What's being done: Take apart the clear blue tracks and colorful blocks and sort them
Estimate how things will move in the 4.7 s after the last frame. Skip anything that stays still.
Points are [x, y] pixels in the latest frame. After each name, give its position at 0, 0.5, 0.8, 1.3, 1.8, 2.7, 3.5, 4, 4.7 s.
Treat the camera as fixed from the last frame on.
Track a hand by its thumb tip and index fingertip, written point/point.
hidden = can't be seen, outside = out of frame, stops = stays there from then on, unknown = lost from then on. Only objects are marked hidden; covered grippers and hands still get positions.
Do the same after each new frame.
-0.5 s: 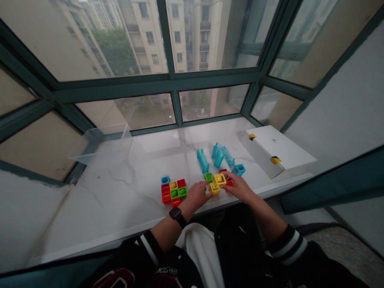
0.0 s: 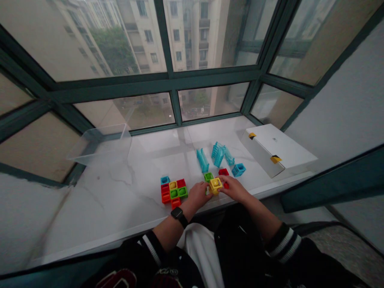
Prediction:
green cube block: [208, 191] [208, 191] [208, 192] [178, 194] [171, 193] [191, 185] [217, 169] [211, 173] [210, 173]
left hand: [212, 195]/[210, 187] [212, 196]/[210, 188] [212, 196]/[211, 188] [177, 182]/[181, 188] [168, 185]/[173, 184] [189, 193]/[186, 180] [206, 183]/[205, 171] [209, 182]/[206, 172] [209, 181]/[208, 174]
right hand: [219, 190]/[216, 178] [219, 192]/[215, 180] [220, 192]/[215, 180] [220, 192]/[217, 174] [188, 195]/[185, 182] [196, 189]/[191, 176] [222, 175]/[217, 164] [216, 177]/[210, 168] [214, 179]/[208, 170]

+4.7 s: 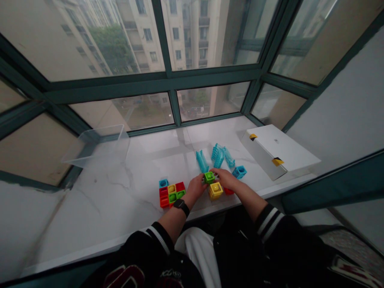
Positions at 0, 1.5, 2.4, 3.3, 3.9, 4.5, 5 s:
green cube block: [181, 194] [181, 194] [182, 196] [183, 201] [179, 193] [185, 193] [202, 180]
left hand: [208, 184]/[207, 177] [158, 201]/[158, 196] [178, 205]/[178, 191] [180, 211]/[180, 192] [181, 201]/[176, 187] [181, 194]/[184, 187] [200, 190]/[197, 176]
right hand: [214, 182]/[208, 172] [219, 181]/[211, 169] [187, 201]/[180, 195] [189, 202]/[186, 202] [185, 196]/[187, 195] [191, 196]/[186, 184] [205, 187]/[202, 173]

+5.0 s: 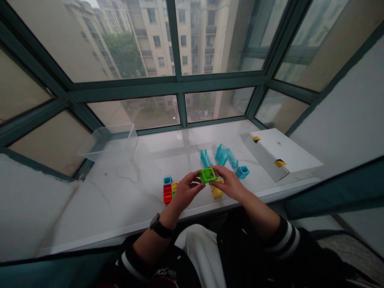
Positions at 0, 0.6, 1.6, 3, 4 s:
green cube block: [208, 175] [223, 166] [214, 172] stops
left hand: [205, 184]/[203, 172] [210, 181]/[209, 171] [213, 181]/[212, 171] [164, 190]/[167, 187] [174, 196]/[177, 189]
right hand: [210, 182]/[208, 169] [225, 172]/[224, 162] [218, 178]/[214, 168] [223, 168]/[219, 165] [189, 208]/[185, 207]

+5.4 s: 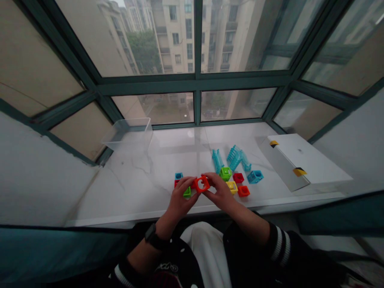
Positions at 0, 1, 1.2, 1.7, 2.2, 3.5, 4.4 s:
orange cube block: [202, 184] [207, 185] [212, 185] [256, 180] [247, 188] stops
left hand: [198, 191]/[197, 178] [203, 191]/[200, 178] [207, 193]/[203, 180] [187, 185]/[186, 180] [184, 186]/[183, 183] [181, 187]/[181, 183] [180, 187]/[180, 183]
right hand: [202, 189]/[202, 176] [207, 190]/[206, 179] [212, 191]/[212, 173] [256, 186]/[257, 173] [249, 192]/[248, 180] [239, 194]/[240, 188] [240, 194]/[242, 187]

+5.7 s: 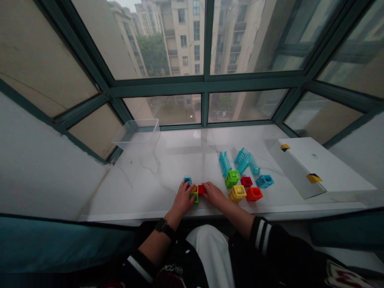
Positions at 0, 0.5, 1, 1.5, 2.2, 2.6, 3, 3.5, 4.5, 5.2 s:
red cube block: [202, 190] [204, 185] [203, 188] [207, 186] [247, 176] [258, 174] [247, 178] stops
left hand: [194, 196]/[195, 185] [195, 195]/[196, 184] [200, 188]/[201, 180] [206, 195]/[202, 181] [204, 192]/[204, 180] [192, 198]/[192, 188] stops
right hand: [205, 194]/[200, 185] [204, 192]/[206, 182] [206, 195]/[206, 182] [208, 192]/[208, 178] [244, 182]/[243, 169] [255, 179]/[252, 169] [246, 182]/[244, 174] [246, 185]/[243, 177] [246, 186]/[243, 179] [240, 176]/[236, 169]

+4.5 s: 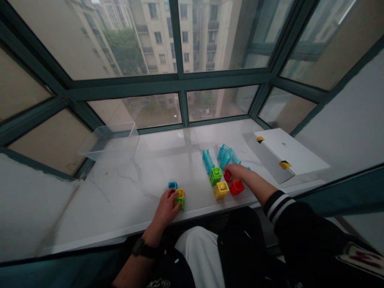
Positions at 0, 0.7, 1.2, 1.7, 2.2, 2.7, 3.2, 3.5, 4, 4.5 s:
green cube block: [180, 203] [180, 203] [180, 203] [180, 203] [180, 203] [180, 203] [180, 203] [180, 203] [182, 204] [188, 194]
right hand: [230, 181]/[227, 174] [223, 172]/[219, 166] [220, 173]/[215, 168] [204, 185]/[199, 179] [188, 207]/[182, 195] [190, 199]/[184, 195] [189, 199]/[183, 195] [191, 206]/[182, 200] [189, 208]/[187, 207] [198, 196]/[196, 196]

